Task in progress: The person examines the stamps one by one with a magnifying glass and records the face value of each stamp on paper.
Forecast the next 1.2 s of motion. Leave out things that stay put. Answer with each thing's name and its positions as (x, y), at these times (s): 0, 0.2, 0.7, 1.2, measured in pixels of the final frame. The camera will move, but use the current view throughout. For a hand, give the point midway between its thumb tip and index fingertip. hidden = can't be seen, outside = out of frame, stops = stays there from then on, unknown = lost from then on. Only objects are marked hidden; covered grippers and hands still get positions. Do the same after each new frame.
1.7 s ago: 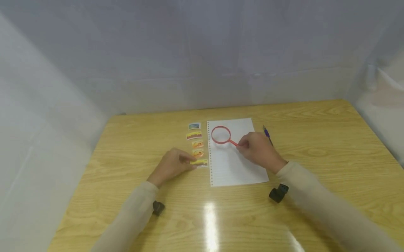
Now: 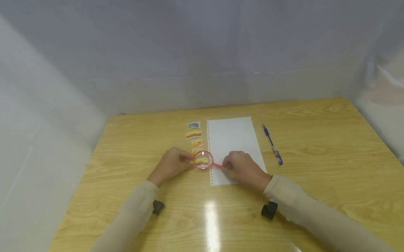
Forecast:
red magnifying glass: (209, 162) (210, 160) (220, 151) (241, 138)
right hand: (217, 168) (217, 167) (227, 159) (247, 149)

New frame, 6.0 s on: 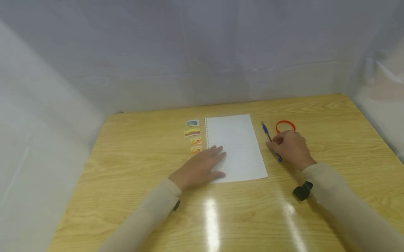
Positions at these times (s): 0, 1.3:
blue ballpoint pen: (271, 142) (270, 133)

